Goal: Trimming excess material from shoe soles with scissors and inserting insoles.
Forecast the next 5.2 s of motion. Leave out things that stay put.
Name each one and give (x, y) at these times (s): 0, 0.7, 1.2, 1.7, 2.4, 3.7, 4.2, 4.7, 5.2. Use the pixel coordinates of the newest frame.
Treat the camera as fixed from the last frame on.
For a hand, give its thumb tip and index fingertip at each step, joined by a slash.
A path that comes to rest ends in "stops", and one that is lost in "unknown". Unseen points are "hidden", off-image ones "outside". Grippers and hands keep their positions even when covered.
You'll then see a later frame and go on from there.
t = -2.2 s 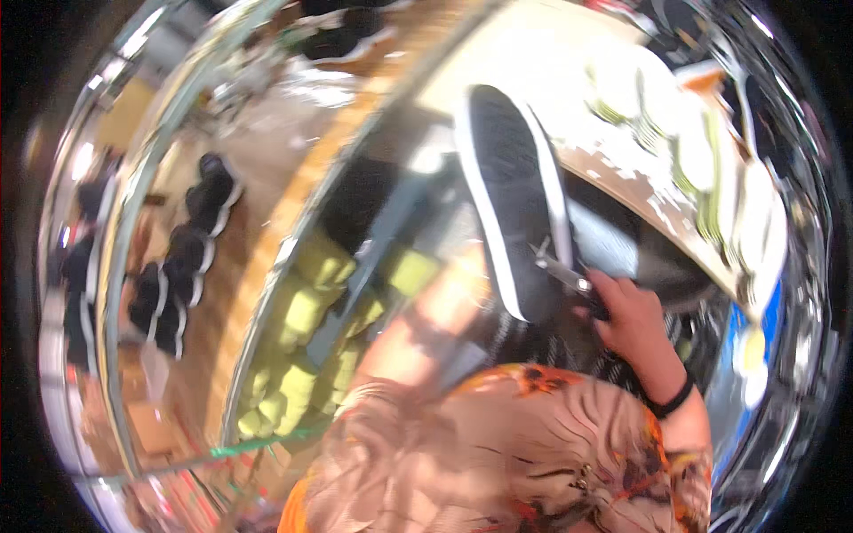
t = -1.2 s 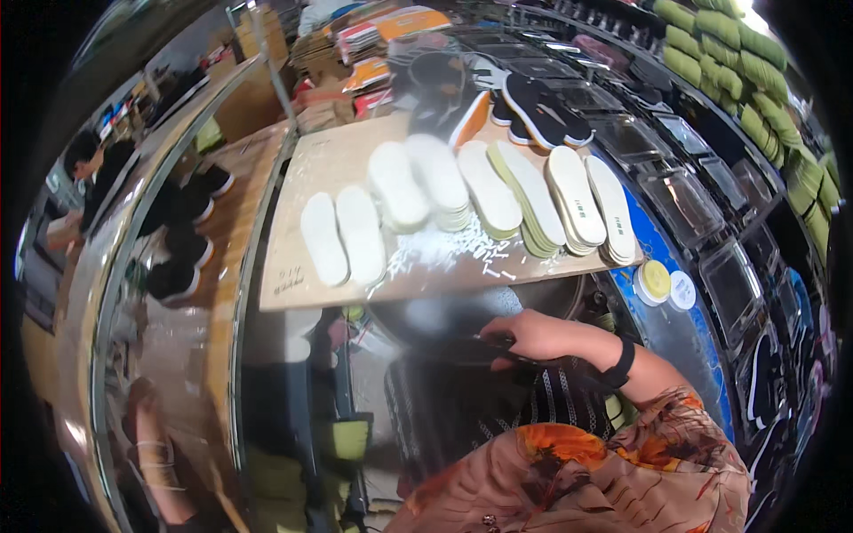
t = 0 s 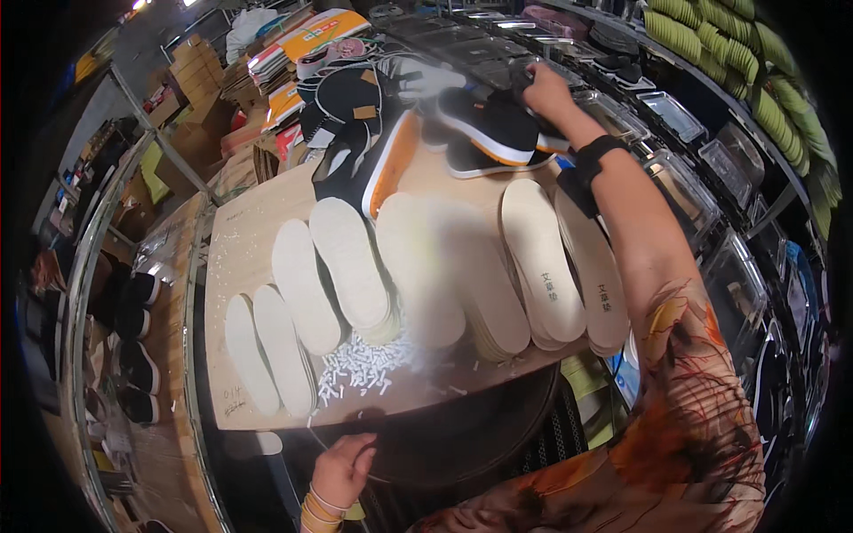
black-handled scissors: (522, 83) (680, 159) (622, 444) (488, 476) (441, 456) (439, 456) (445, 461) (395, 477) (347, 531)
black shoe with orange sole: (490, 128) (610, 185) (547, 462) (459, 481) (462, 431) (489, 443) (499, 432) (485, 452) (453, 469)
black shoe with orange sole: hidden (481, 181) (370, 451) (404, 461) (392, 456) (398, 467) stops
pair of black slip-on shoes with white trim: hidden hidden hidden hidden hidden (170, 485) (172, 483) (197, 522) outside
left hand: (372, 453)/(373, 439) (479, 240)/(478, 201) outside (444, 527)/(443, 521) (423, 514)/(410, 505) (147, 502)/(136, 478) (150, 500)/(149, 495) (200, 528)/(190, 522) outside
right hand: (529, 90)/(530, 68) (659, 161)/(676, 110) (580, 451)/(631, 406) (487, 491)/(483, 463) (459, 463)/(438, 448) (469, 478)/(432, 446) (473, 480)/(435, 451) (420, 494)/(379, 470) outside/(329, 520)

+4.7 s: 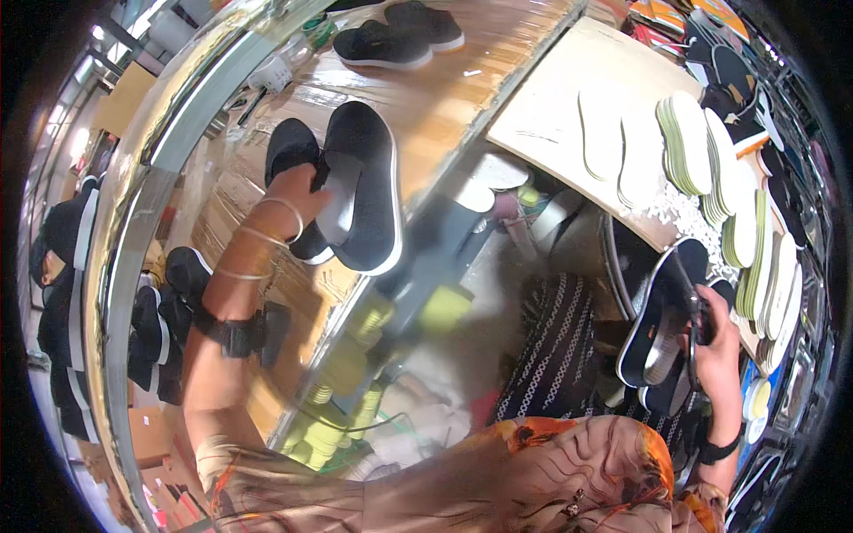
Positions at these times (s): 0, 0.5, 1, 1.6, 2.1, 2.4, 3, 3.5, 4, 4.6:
black-handled scissors: (698, 309) (683, 325) hidden hidden (725, 351) (726, 343) (723, 368) (698, 363) (697, 373) (725, 376)
black shoe with orange sole: (686, 357) (690, 342) (694, 342) (694, 342) (694, 342) (699, 338) (621, 363) (598, 370) (621, 333) (597, 235)
black shoe with orange sole: (662, 313) (662, 313) (662, 313) (662, 313) (662, 313) (666, 293) (646, 285) (629, 297) (635, 257) (512, 246)
pair of black slip-on shoes with white trim: (336, 187) (395, 238) hidden (683, 515) (696, 513) (706, 510) (731, 502) stops
left hand: (333, 196)/(313, 182) (459, 286)/(422, 272) (702, 465)/(702, 465) (688, 430)/(698, 416) (616, 315)/(616, 281) (694, 357)/(668, 338) (621, 335)/(629, 315) (585, 337)/(590, 322) (607, 313)/(605, 307) (512, 302)/(515, 298)
right hand: (689, 339)/(700, 294) (660, 359)/(676, 297) (749, 456)/(776, 444) (694, 524)/(708, 523) (716, 376)/(733, 349) (710, 354)/(724, 336) (708, 380)/(715, 346) (683, 388)/(698, 349) (677, 398)/(693, 362) (712, 375)/(727, 349)

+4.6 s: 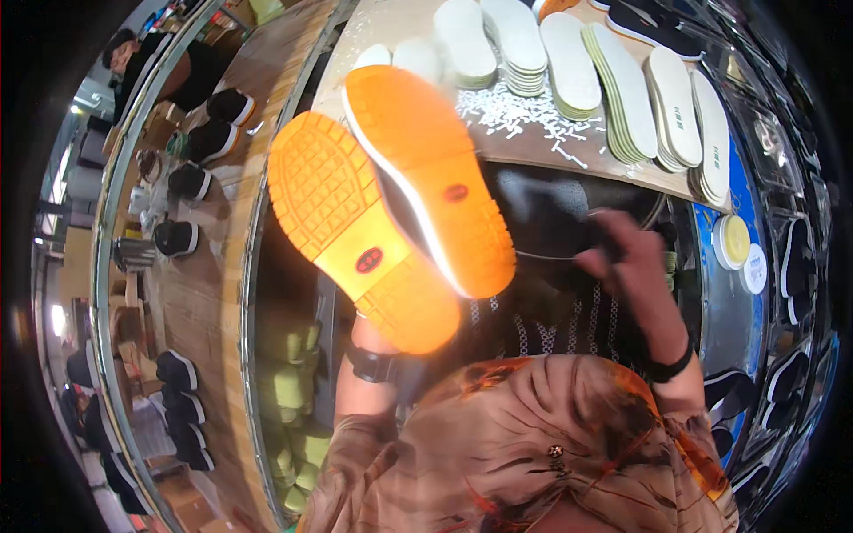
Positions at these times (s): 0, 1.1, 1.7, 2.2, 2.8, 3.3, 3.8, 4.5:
black-handled scissors: (606, 243) (719, 344) stops
black shoe with orange sole: (429, 180) (526, 213) (535, 214) stops
black shoe with orange sole: (357, 233) (472, 159) (490, 172) (479, 167) (446, 193) (446, 193) (446, 193) (478, 197)
pair of black slip-on shoes with white trim: (726, 400) (701, 424) (699, 428) (701, 478) hidden hidden hidden hidden
white and green insole: (376, 90) (376, 90) (376, 90) (374, 88) (370, 86) (366, 79) (359, 223) (477, 267)
white and green insole: (417, 88) (417, 88) (417, 88) (419, 85) (421, 82) (413, 90) (655, 205) (534, 241)
left hand: (380, 278)/(390, 272) (482, 215)/(463, 190) (485, 224)/(492, 186) (487, 250)/(498, 196) (392, 135)/(380, 105) (366, 102)/(367, 95) (252, 222)/(276, 224) (463, 343)/(481, 305)
right hand: (591, 250)/(601, 210) (714, 414)/(730, 423) (687, 412)/(692, 409) (673, 479)/(677, 487) (446, 120)/(449, 102) (422, 116)/(417, 114) (777, 184)/(767, 160) (550, 300)/(534, 283)

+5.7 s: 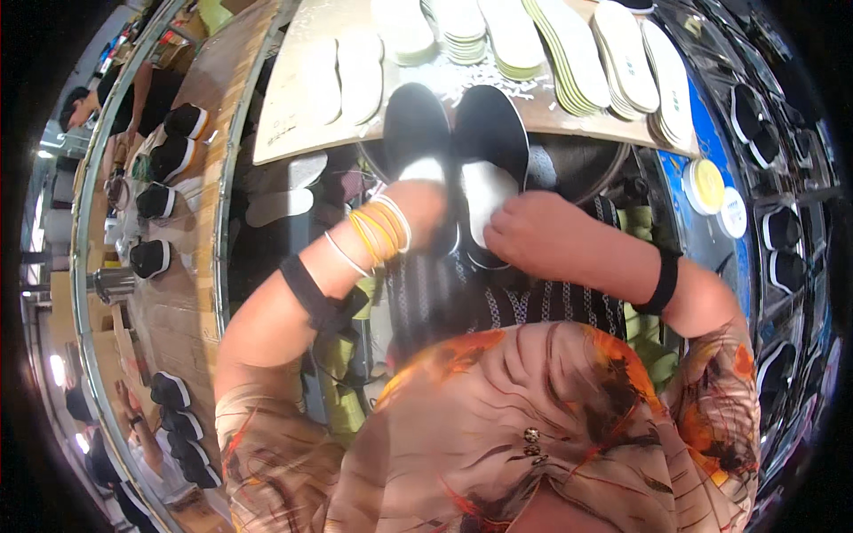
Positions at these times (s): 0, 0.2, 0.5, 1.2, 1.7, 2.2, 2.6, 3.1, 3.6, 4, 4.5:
black shoe with orange sole: (489, 167) (489, 165) (502, 160) (498, 166) (239, 32) (221, 39) stops
black shoe with orange sole: (418, 160) (416, 159) (426, 161) (430, 160) (209, 70) (196, 68) stops
white and green insole: (421, 176) (420, 171) (426, 207) (411, 173) hidden hidden hidden hidden hidden hidden hidden
white and green insole: (485, 193) (487, 186) (495, 218) (496, 206) (233, 29) hidden hidden hidden hidden hidden hidden
pair of black slip-on shoes with white trim: (152, 231) (152, 231) (152, 231) (152, 231) (152, 231) (159, 231) (161, 221) (299, 165) (729, 331) (715, 424) hidden
left hand: (421, 224)/(428, 205) (430, 235)/(436, 204) (436, 201)/(431, 184) (461, 176)/(445, 171) (194, 43)/(184, 53) (159, 234)/(137, 229) (174, 202)/(163, 211) (299, 307)/(257, 308) (637, 322)/(669, 321) (539, 233)/(566, 215) (448, 202)/(445, 196)
right hand: (510, 241)/(507, 239) (507, 253)/(509, 246) (512, 261)/(487, 215) (547, 173)/(535, 144) (537, 218)/(538, 208) (549, 210)/(553, 203) (541, 204)/(543, 199) (324, 237)/(284, 212) (679, 331)/(679, 331) (729, 419)/(726, 424) (763, 145)/(764, 134)

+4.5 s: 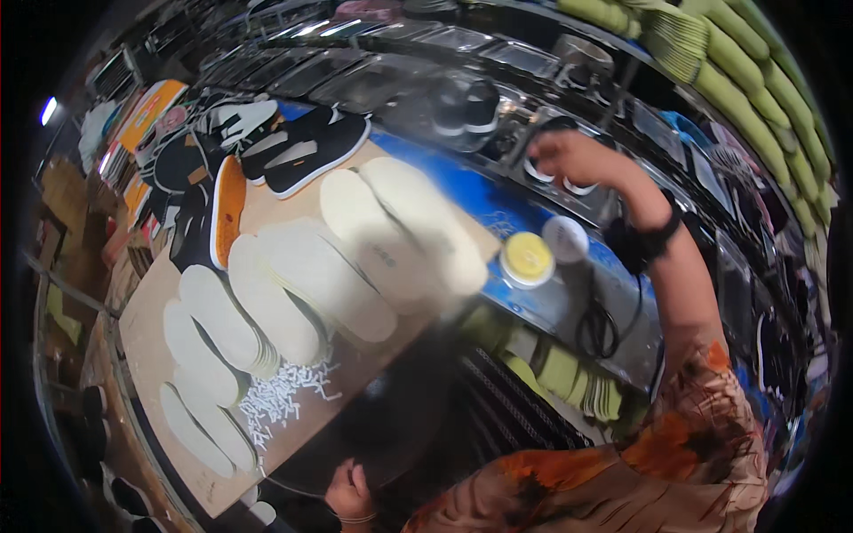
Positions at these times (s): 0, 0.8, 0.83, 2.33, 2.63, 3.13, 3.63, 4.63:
black-handled scissors: (596, 324) (596, 324) (596, 324) (596, 324) (600, 312) (459, 474) (409, 467) (418, 497)
pair of black slip-on shoes with dark soles: hidden hidden hidden (336, 447) (324, 481) (348, 518) (361, 528) (304, 519)
left hand: (361, 469)/(355, 464) (357, 454)/(349, 450) (358, 454)/(348, 447) (346, 486)/(345, 488) (325, 518)/(321, 511) outside outside outside/(329, 518)

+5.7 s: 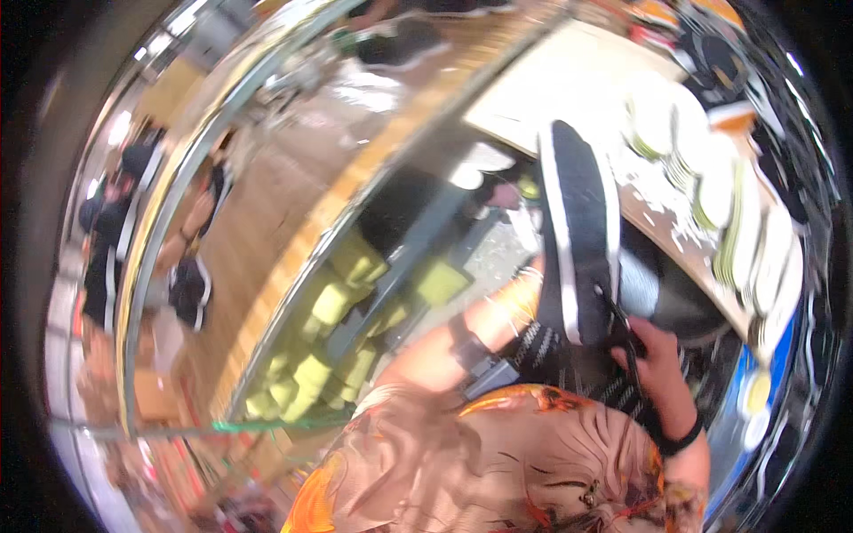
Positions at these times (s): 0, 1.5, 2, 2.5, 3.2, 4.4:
black-handled scissors: (626, 333) hidden hidden hidden (627, 332) (653, 348)
pair of black slip-on shoes with white trim: hidden hidden hidden hidden (642, 250) (570, 266)
left hand: (570, 256)/(581, 259) (584, 311)/(586, 304) (599, 313)/(605, 301) (635, 282)/(639, 265) (614, 252)/(591, 239) (525, 243)/(528, 239)

